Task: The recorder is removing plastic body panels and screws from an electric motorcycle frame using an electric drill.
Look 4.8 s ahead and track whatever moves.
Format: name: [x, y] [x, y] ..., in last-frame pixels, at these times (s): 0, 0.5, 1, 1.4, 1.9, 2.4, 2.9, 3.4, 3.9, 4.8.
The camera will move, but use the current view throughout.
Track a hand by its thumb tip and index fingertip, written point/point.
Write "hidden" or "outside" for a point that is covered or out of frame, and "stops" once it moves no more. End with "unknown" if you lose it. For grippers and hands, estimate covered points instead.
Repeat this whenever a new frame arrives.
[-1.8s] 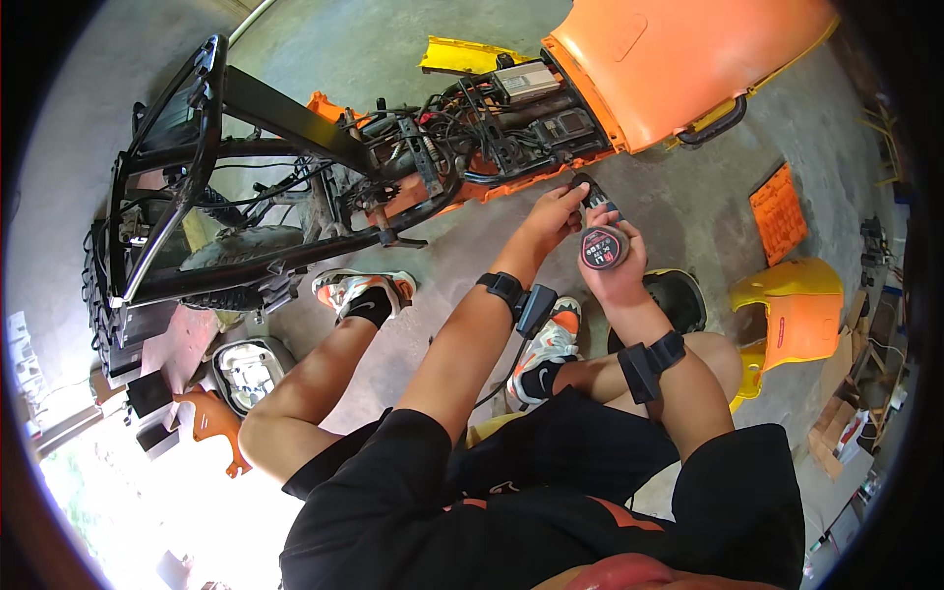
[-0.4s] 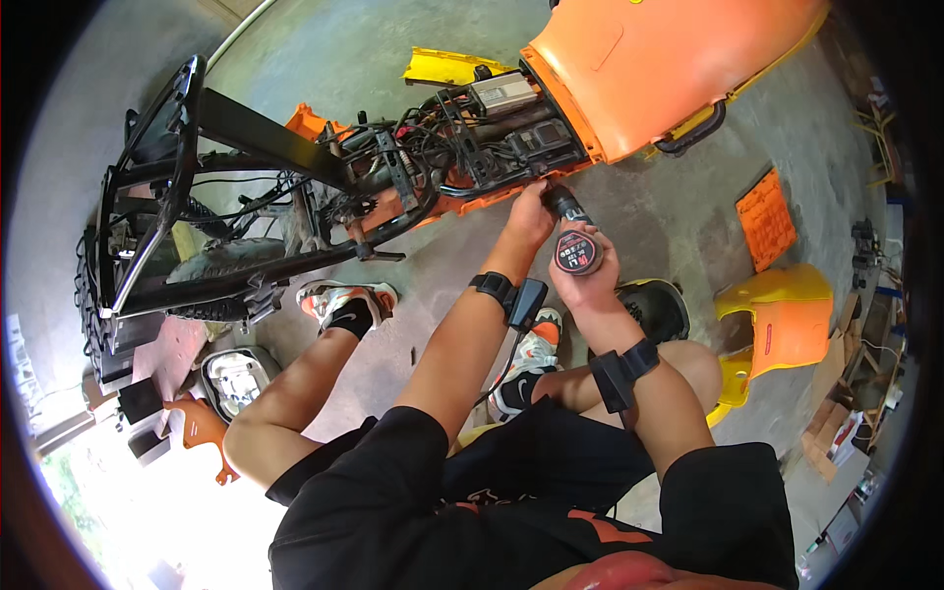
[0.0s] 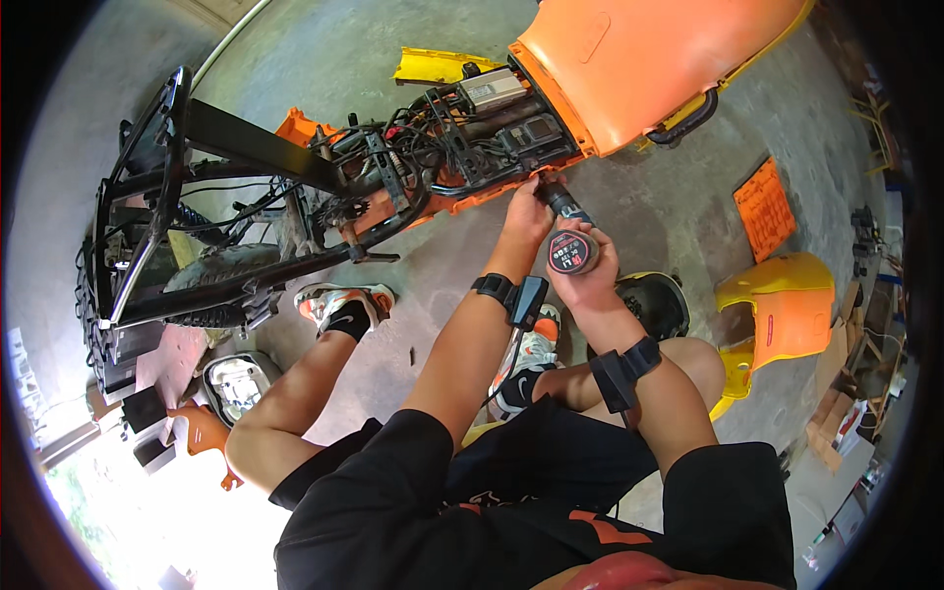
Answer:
black cordless drill: [568, 233] [570, 228] [585, 234] [611, 219] [562, 224] [487, 177] [551, 232] [675, 238] [610, 191] [658, 130]
small black fastener: hidden hidden [548, 189] [556, 199] [476, 304] [357, 409] [471, 337] hidden hidden hidden
left hand: [538, 176]/[544, 173] [538, 172]/[545, 174] [537, 172]/[548, 176] [543, 183]/[549, 184] [475, 287]/[479, 291] [353, 395]/[364, 387] [469, 322]/[475, 326] [636, 310]/[631, 318] [440, 221]/[453, 218] [422, 211]/[421, 204]
right hand: [591, 228]/[564, 212] [596, 224]/[583, 215] [616, 229]/[601, 216] [634, 207]/[622, 199] [597, 201]/[578, 191] [503, 161]/[483, 152] [578, 209]/[567, 196] [685, 224]/[682, 217] [635, 169]/[607, 161] [681, 133]/[669, 117]

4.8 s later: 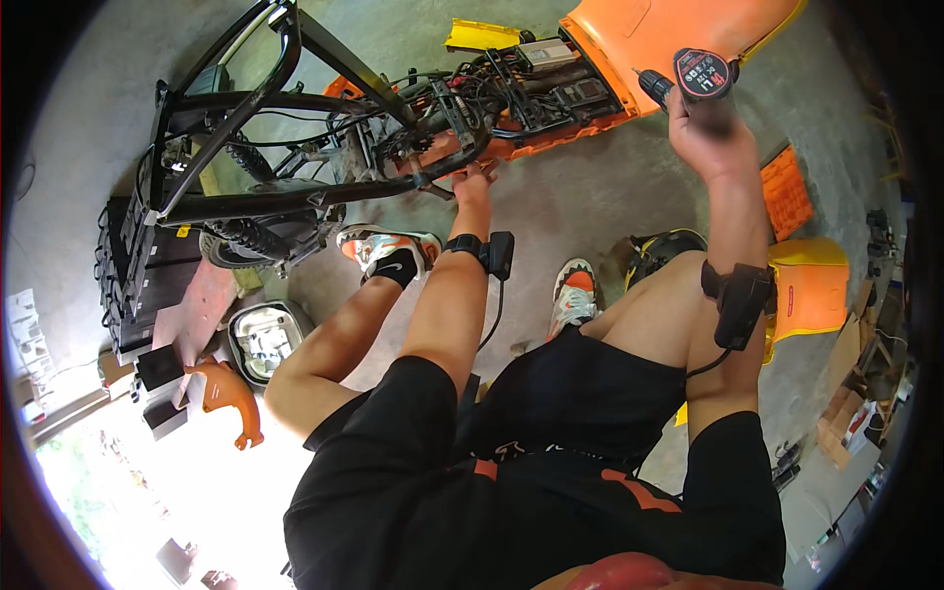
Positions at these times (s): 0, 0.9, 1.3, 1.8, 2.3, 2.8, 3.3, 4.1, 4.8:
black cordless drill: [693, 86] [674, 88] [673, 91] [669, 95] [665, 100] [661, 105] [673, 88] [660, 83] [578, 56]
left hand: [474, 161]/[472, 156] [455, 159]/[447, 162] [453, 161]/[450, 157] [450, 159]/[450, 158] [434, 163]/[441, 153] [427, 177]/[442, 163] [488, 173]/[486, 169] [515, 158]/[512, 161] [332, 254]/[354, 244]
right hand: [711, 90]/[702, 76] [694, 91]/[685, 66] [689, 76]/[681, 57] [683, 78]/[679, 52] [688, 69]/[679, 38] [685, 73]/[672, 43] [693, 90]/[685, 69] [683, 81]/[673, 60] [616, 47]/[603, 30]

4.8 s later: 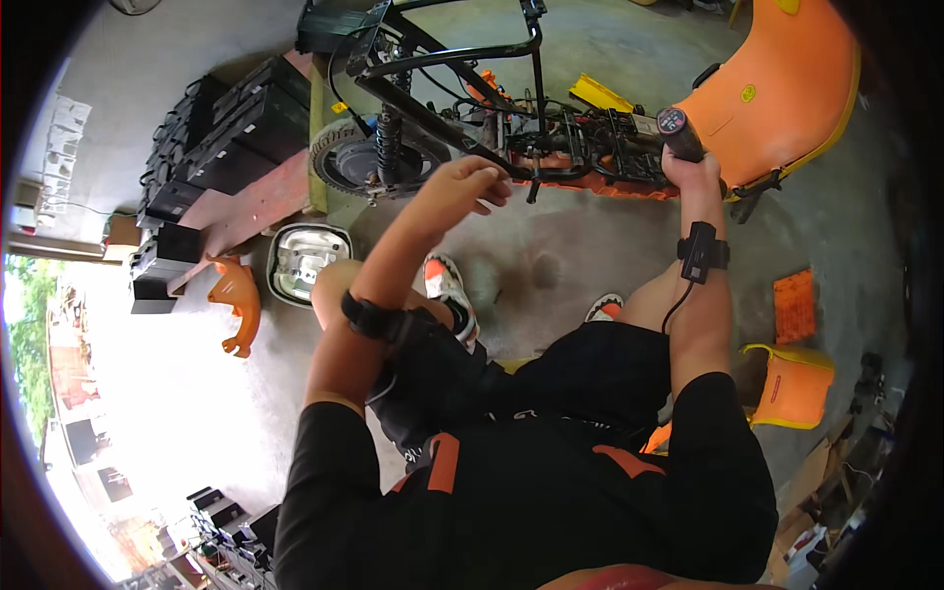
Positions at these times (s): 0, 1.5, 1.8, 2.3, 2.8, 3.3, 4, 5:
black cordless drill: [676, 133] [495, 266] [481, 283] [486, 260] [489, 267] [485, 260] [483, 267] [490, 255]
left hand: [496, 171]/[507, 175] [507, 285]/[502, 278] [489, 304]/[485, 290] [490, 283]/[483, 267] [492, 288]/[484, 274] [490, 283]/[483, 269] [488, 287]/[481, 273] [505, 273]/[506, 264]
right hand: [701, 135]/[697, 121] [661, 197]/[674, 196] [656, 197]/[668, 201] [653, 201]/[665, 205] [654, 199]/[663, 204] [657, 203]/[664, 207] [660, 199]/[663, 198] [660, 165]/[654, 161]

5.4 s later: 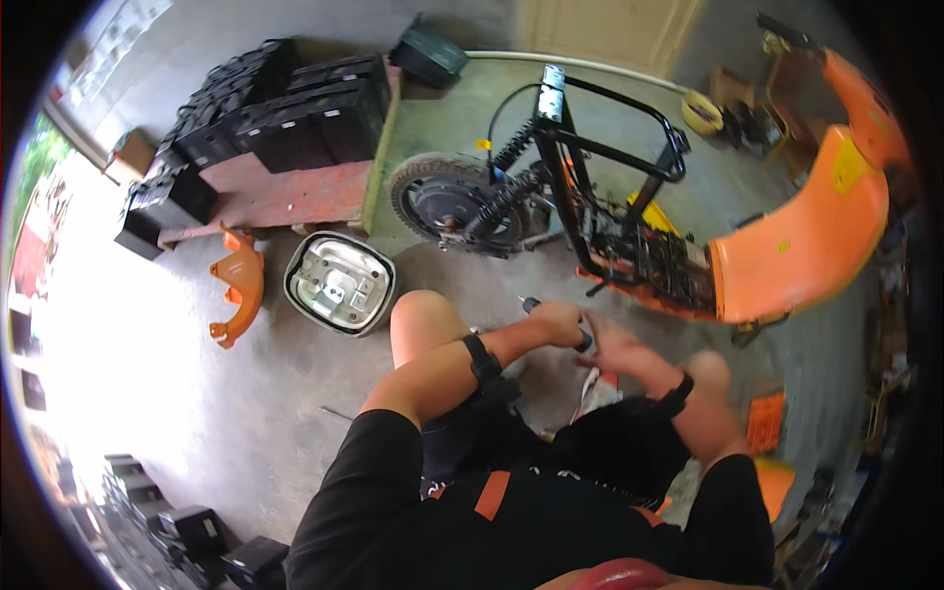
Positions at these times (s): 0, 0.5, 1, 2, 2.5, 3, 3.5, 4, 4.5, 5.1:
black cordless drill: [568, 327] [565, 313] [557, 280] stops
left hand: [573, 338]/[573, 326] [496, 265]/[490, 253] [429, 379]/[425, 389] [424, 355]/[420, 365] [423, 357]/[420, 365] [425, 360]/[423, 369] [429, 360]/[426, 368] [443, 361]/[436, 374] [445, 363]/[439, 371] [426, 355]/[420, 364]
right hand: [580, 354]/[589, 328] [563, 331]/[567, 317] [555, 301]/[560, 290] [560, 307]/[563, 297] stops

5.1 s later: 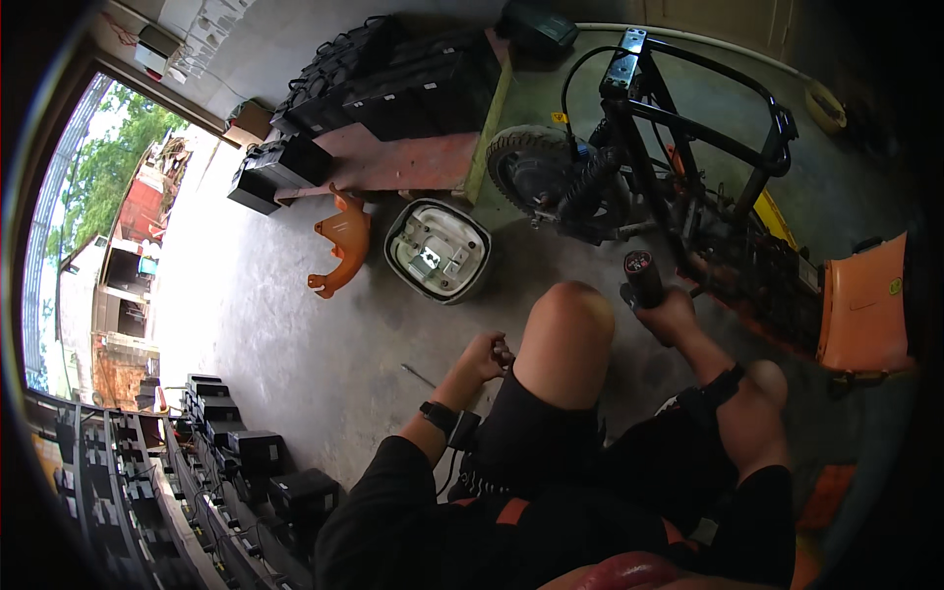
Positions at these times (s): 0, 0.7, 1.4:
black cordless drill: [642, 285] [644, 279] [666, 297]
left hand: [503, 334]/[495, 341] [456, 284]/[453, 292] [685, 327]/[667, 265]
right hand: [641, 311]/[648, 299] [644, 308]/[651, 296] [637, 330]/[648, 307]

